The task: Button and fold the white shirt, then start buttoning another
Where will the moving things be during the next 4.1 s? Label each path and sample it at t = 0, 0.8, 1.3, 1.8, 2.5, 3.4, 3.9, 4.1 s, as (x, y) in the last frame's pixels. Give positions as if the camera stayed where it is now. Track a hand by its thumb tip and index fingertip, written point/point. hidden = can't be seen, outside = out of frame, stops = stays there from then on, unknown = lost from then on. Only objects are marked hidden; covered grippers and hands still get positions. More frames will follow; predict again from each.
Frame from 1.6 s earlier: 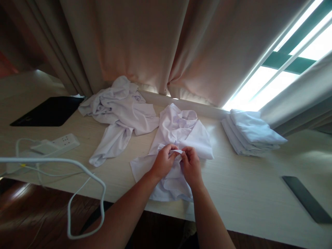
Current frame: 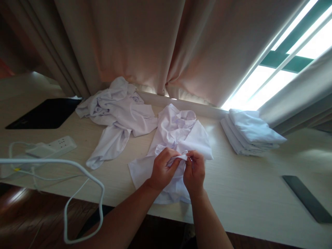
left hand: (181, 159)/(182, 158) (180, 160)/(181, 157) (180, 160)/(181, 158) (181, 163)/(184, 161) (182, 165)/(186, 160) (180, 156)/(177, 157) (181, 157)/(175, 162) (181, 158)/(175, 163)
right hand: (189, 159)/(188, 156) (186, 158)/(185, 155) (185, 157)/(185, 154) (187, 158)/(187, 157) (189, 159)/(188, 158) (185, 154)/(187, 151) (183, 154)/(178, 162) (184, 154)/(181, 162)

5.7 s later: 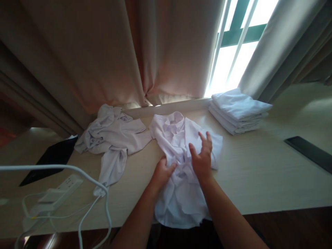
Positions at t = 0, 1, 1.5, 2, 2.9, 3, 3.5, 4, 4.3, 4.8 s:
white short-sleeved button-up shirt: (183, 166) (195, 178) (195, 181) (192, 182) (195, 183) stops
left hand: (177, 165)/(177, 159) (163, 154)/(164, 152) (151, 147)/(165, 149) unknown
right hand: (192, 144)/(199, 133) (204, 142)/(206, 140) (169, 171)/(170, 157) (193, 143)/(191, 145) (175, 157)/(172, 149) (175, 155)/(173, 149) (175, 154)/(176, 153) (175, 154)/(176, 154) (176, 153)/(176, 154) (174, 156)/(173, 154)

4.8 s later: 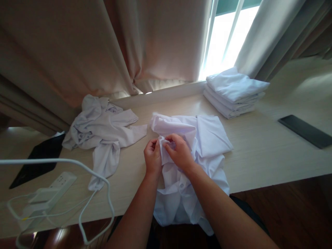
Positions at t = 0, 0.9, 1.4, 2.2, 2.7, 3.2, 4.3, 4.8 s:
left hand: (161, 142)/(160, 141) (165, 143)/(164, 140) (163, 142)/(164, 142) (164, 142)/(164, 141) (163, 142)/(165, 142) (163, 142)/(163, 142) (163, 142)/(165, 144) (165, 143)/(166, 145)

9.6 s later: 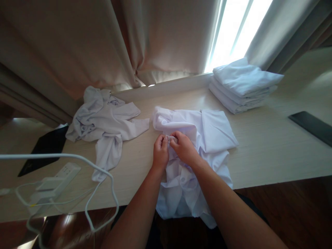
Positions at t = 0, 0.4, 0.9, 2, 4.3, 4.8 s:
white short-sleeved button-up shirt: (194, 163) (194, 163) (194, 164) (194, 163) (194, 162) (189, 180)
left hand: (168, 137)/(170, 142) (168, 137)/(170, 141) (170, 138)/(172, 139) (169, 138)/(171, 141) (134, 135)/(120, 129) (166, 157)/(165, 158)
right hand: (172, 140)/(170, 139) (172, 140)/(170, 139) (173, 138)/(171, 138) (173, 139)/(171, 140) (192, 131)/(193, 124) (188, 154)/(187, 148)

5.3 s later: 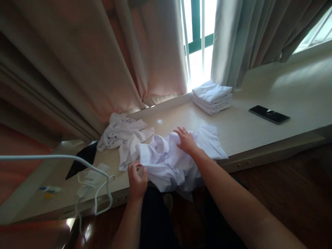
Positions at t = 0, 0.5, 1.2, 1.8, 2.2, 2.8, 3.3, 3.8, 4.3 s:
white short-sleeved button-up shirt: (177, 160) (183, 168) (179, 175) (153, 210) (179, 199) (222, 194) (205, 192) (162, 197) (154, 221)
left hand: (146, 168)/(143, 164) (151, 168)/(145, 157) (140, 176)/(139, 170) (64, 176)/(78, 169) (87, 165)/(90, 170) (201, 197)/(196, 178) (98, 115)/(113, 123) (23, 105)/(57, 119) (40, 174)/(49, 185)
right hand: (179, 144)/(175, 131) (184, 154)/(184, 149) (179, 149)/(178, 150) (227, 121)/(221, 126) (249, 115)/(242, 123) unknown

